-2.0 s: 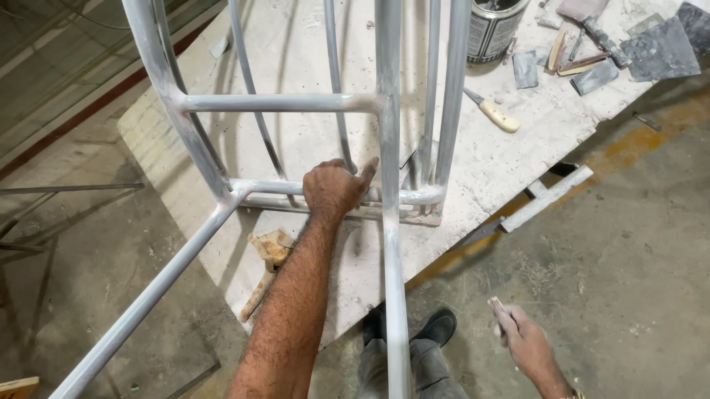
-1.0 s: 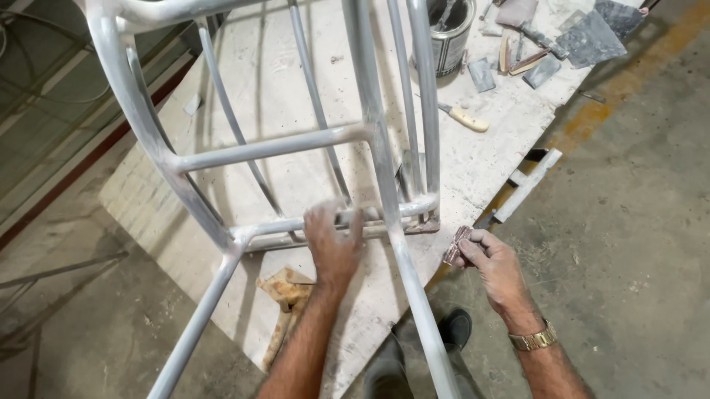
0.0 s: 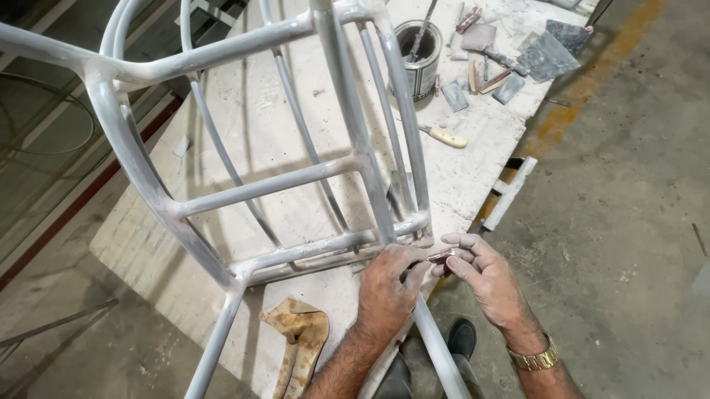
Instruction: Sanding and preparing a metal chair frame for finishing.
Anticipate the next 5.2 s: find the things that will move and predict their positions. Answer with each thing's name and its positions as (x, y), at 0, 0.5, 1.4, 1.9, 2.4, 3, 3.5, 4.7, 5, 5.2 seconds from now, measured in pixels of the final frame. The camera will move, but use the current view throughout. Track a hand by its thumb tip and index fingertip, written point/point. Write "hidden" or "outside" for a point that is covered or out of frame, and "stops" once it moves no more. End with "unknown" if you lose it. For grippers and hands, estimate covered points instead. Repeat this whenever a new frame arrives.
folded reddish sandpaper strip: (440, 255) (438, 258) (413, 223) (399, 216) (400, 219) (396, 217) (428, 220) (528, 397) hidden hidden
left hand: (426, 266)/(424, 258) (428, 274)/(425, 260) (364, 219)/(372, 216) (365, 223)/(378, 225) (372, 235)/(377, 238) (367, 239)/(374, 242) (405, 246)/(399, 229) (397, 229)/(393, 229) (401, 227)/(400, 226) (400, 228)/(400, 228)
right hand: (452, 258)/(443, 242) (448, 260)/(440, 249) (435, 215)/(435, 212) (414, 212)/(415, 215) (416, 221)/(415, 216) (414, 220)/(411, 209) (420, 220)/(420, 212) outside stops

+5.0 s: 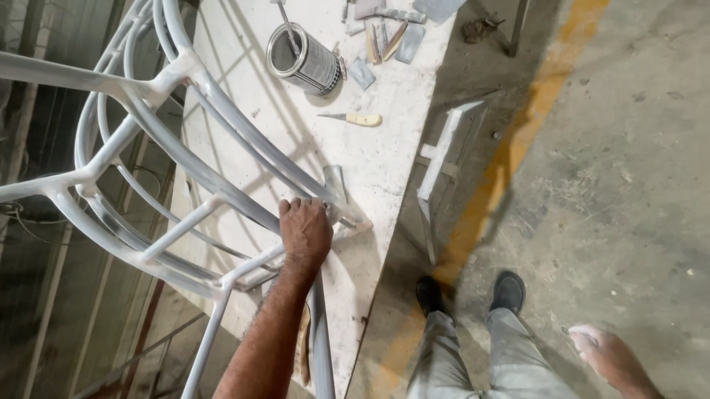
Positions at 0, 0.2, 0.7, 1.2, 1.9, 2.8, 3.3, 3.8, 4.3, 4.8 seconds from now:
small grey sandpaper piece: (326, 206) (327, 202) (319, 202) (319, 194) (317, 198) (323, 198) (325, 191) stops
left hand: (319, 213)/(321, 211) (318, 215)/(319, 214) (314, 212)/(319, 209) (310, 214)/(314, 202) (308, 213)/(314, 207) (324, 214)/(320, 202) (327, 205)/(320, 205) (329, 198)/(321, 200) (309, 210)/(309, 197) (313, 213)/(316, 202)
right hand: (574, 332)/(570, 328) (572, 329)/(568, 326) (573, 322)/(571, 320) (578, 326)/(577, 325) (575, 330)/(577, 329) (563, 331)/(563, 330) (560, 332)/(558, 331) stops

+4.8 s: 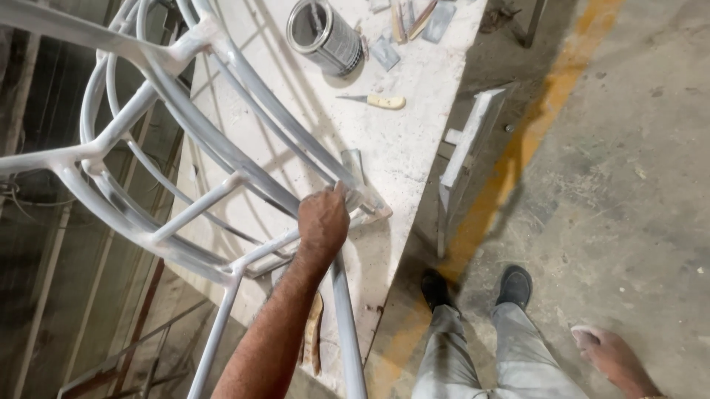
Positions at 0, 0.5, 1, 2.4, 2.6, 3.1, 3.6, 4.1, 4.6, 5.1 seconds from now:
small grey sandpaper piece: (341, 186) (340, 191) (345, 189) (342, 196) (343, 195) (353, 196) (350, 197) (347, 194) (348, 193) (351, 186)
left hand: (333, 207)/(337, 196) (328, 210)/(337, 197) (338, 208)/(343, 196) (329, 219)/(336, 200) (330, 214)/(342, 194) (345, 216)/(349, 195) (339, 217)/(346, 201) (338, 213)/(343, 199) (349, 200)/(345, 205) (351, 199)/(349, 198)

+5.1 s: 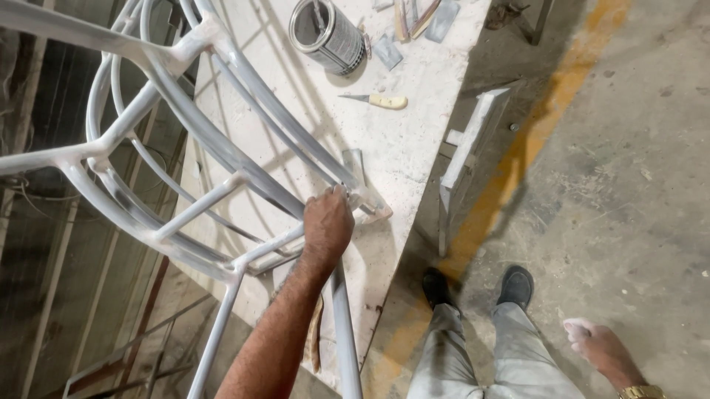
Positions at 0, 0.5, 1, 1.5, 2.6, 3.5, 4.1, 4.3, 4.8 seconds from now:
grey tubular metal chair frame: (200, 206) (200, 206) (200, 206) (200, 206) (200, 206) (217, 217) stops
folded reddish sandpaper strip: hidden hidden hidden (388, 241) (453, 256) (347, 198) (377, 192) (374, 191) (361, 184)
small grey sandpaper piece: (342, 188) (342, 188) (345, 209) (374, 249) hidden hidden hidden hidden hidden
left hand: (341, 202)/(339, 201) (337, 209)/(337, 195) (347, 217)/(345, 218) (381, 255)/(377, 249) (373, 224)/(357, 195) (303, 221)/(314, 231) stops
right hand: (572, 338)/(564, 325) (570, 326)/(565, 321) (566, 314)/(562, 312) (403, 245)/(395, 240) (447, 264)/(447, 254) (359, 204)/(346, 196) (375, 197)/(375, 187) (372, 198)/(372, 189) (361, 186)/(363, 180)

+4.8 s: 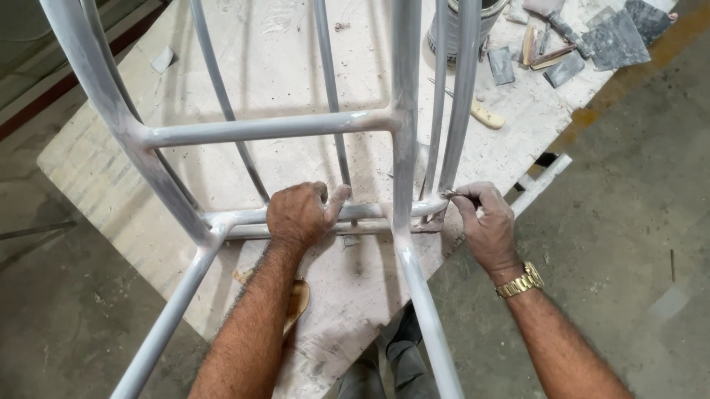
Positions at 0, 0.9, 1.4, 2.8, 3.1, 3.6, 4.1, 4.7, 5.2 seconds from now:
folded reddish sandpaper strip: (454, 195) (451, 195) (464, 203) (462, 211) (443, 202) (448, 213) (446, 201) (435, 203) (433, 203)
right hand: (454, 198)/(458, 193) (454, 199)/(457, 195) (466, 208)/(471, 205) (457, 218)/(462, 204) (440, 206)/(442, 204) (450, 220)/(450, 206) (442, 206)/(442, 195) (442, 213)/(435, 196) (446, 218)/(432, 196)

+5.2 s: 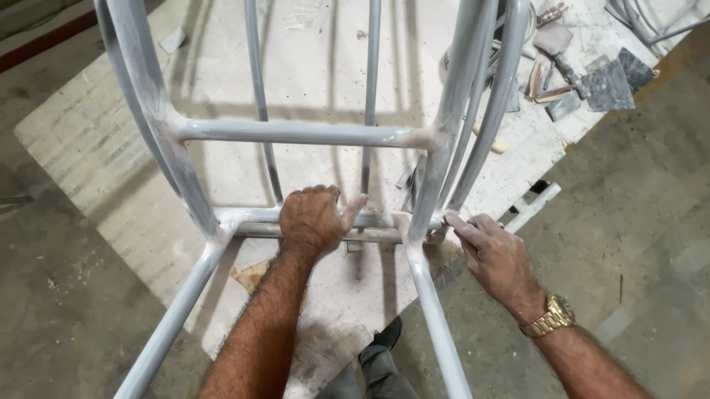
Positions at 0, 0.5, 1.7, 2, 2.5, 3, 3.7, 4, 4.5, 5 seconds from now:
folded reddish sandpaper strip: (447, 221) (442, 224) (442, 226) (442, 223) (444, 228) (442, 226) (440, 222) (438, 222) (452, 235) (446, 220)
right hand: (458, 236)/(447, 214) (456, 237)/(446, 216) (448, 230)/(445, 212) (448, 229)/(443, 211) (451, 239)/(447, 219) (446, 242)/(445, 222) (446, 234)/(442, 215) (449, 233)/(443, 216) (455, 246)/(449, 231) (458, 231)/(450, 213)

